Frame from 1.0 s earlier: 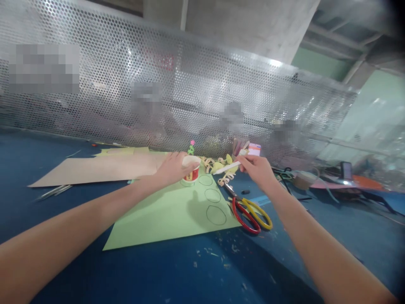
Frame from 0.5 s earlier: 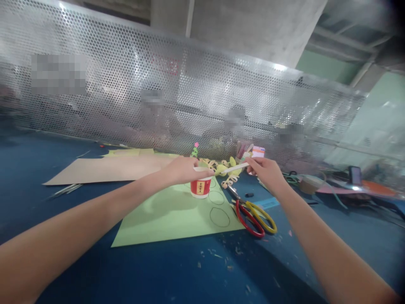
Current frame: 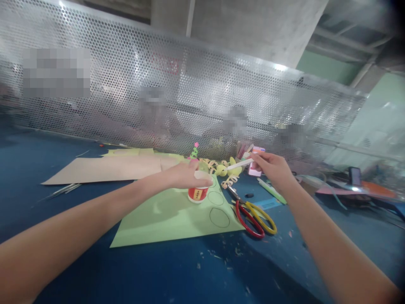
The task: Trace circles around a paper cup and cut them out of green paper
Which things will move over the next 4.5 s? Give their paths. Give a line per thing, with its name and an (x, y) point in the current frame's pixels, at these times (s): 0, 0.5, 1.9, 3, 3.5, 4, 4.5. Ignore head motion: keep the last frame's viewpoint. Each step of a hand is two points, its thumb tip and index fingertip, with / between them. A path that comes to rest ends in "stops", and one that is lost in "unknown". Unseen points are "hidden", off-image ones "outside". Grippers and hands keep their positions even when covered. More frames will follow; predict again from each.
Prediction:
red and white paper cup: (199, 189) (196, 193) (193, 196) stops
white marker pen: (241, 164) (243, 169) (187, 203) hidden (196, 207) (206, 201) (212, 199)
left hand: (214, 182)/(199, 172) (214, 188)/(205, 177) (205, 190)/(202, 190) (212, 191)/(204, 181) (211, 190)/(206, 187) (210, 190)/(204, 192) (212, 190)/(203, 182)
right hand: (249, 153)/(248, 162) (252, 149)/(249, 157) (194, 206)/(198, 212) unknown

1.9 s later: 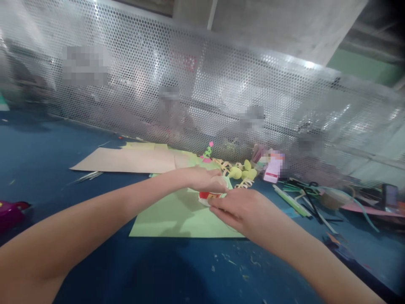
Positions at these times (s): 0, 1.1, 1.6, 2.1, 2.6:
white marker pen: (206, 203) hidden (214, 207) (223, 202) (229, 201)
left hand: (224, 191)/(218, 191) (231, 192)/(220, 181) (230, 192)/(222, 187) (229, 192)/(220, 193) (232, 191)/(219, 183)

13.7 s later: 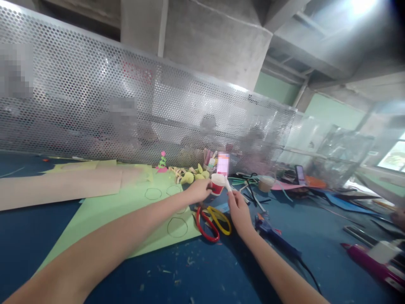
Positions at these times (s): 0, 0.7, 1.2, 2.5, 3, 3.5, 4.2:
white marker pen: (231, 189) (212, 198) (210, 200) (227, 204) stops
green paper sheet with traced circles: (120, 209) (120, 209) (120, 209) (132, 218) (140, 195) (125, 203) (131, 224)
scissors with red and yellow handles: (211, 220) (211, 220) (211, 220) (212, 223) (221, 217) (230, 210) (228, 218)
yellow paper craft garland: (190, 176) (190, 176) (190, 176) (190, 176) (190, 176) (190, 176) (181, 177)
left hand: (210, 192)/(213, 191) (205, 192)/(204, 191) (204, 193)/(203, 197) (138, 186)/(142, 186) (135, 170)/(141, 173) (125, 179)/(129, 175) (188, 187)/(192, 180)

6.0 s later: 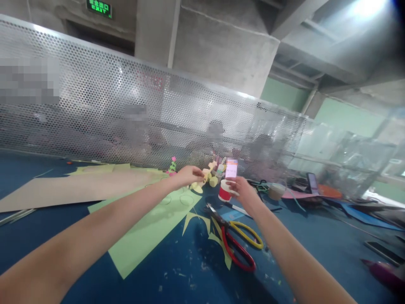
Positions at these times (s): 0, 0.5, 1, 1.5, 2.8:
yellow paper craft garland: (208, 177) (208, 181) (209, 181) (202, 183) (201, 182)
left hand: (205, 180)/(205, 179) (211, 183)/(209, 183) (207, 183)/(207, 182) (184, 182)/(185, 186) (175, 192)/(177, 194)
right hand: (225, 179)/(222, 180) (209, 193)/(209, 190) unknown

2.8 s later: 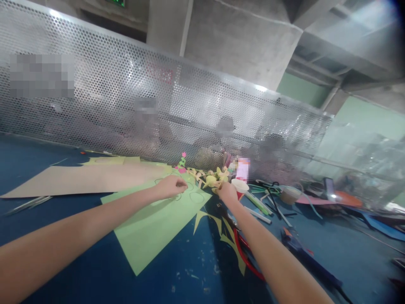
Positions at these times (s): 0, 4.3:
right hand: (216, 189)/(218, 186) (233, 235)/(247, 239)

